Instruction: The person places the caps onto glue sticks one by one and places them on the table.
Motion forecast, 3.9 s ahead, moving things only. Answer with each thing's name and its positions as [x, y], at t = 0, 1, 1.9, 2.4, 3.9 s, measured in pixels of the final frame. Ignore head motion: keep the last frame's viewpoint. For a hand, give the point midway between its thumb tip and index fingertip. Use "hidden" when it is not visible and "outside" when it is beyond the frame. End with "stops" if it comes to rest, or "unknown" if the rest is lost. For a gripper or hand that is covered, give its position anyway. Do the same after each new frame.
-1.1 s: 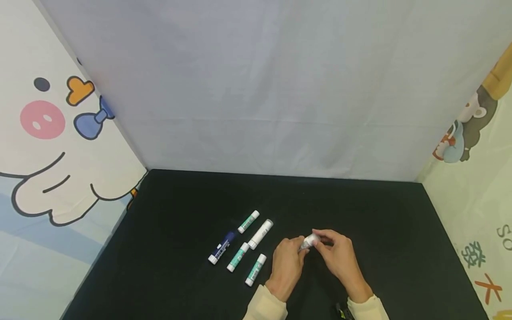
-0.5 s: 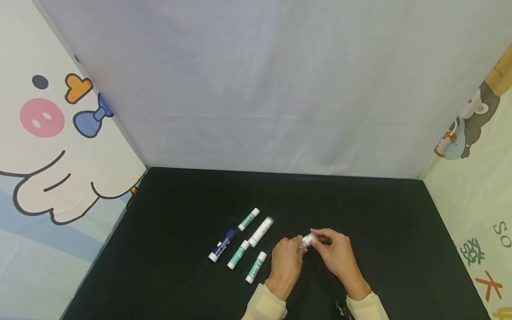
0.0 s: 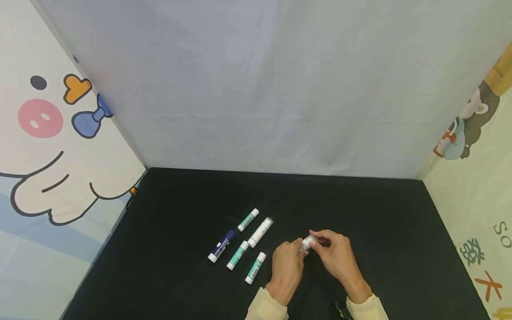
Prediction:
white glue stick with cap: [306, 244] [302, 241] [292, 238] [288, 238] [284, 236]
left hand: [298, 243] [294, 241] [283, 238] [279, 238] [275, 238]
right hand: [304, 234] [302, 232] [291, 229] [287, 228] [281, 227]

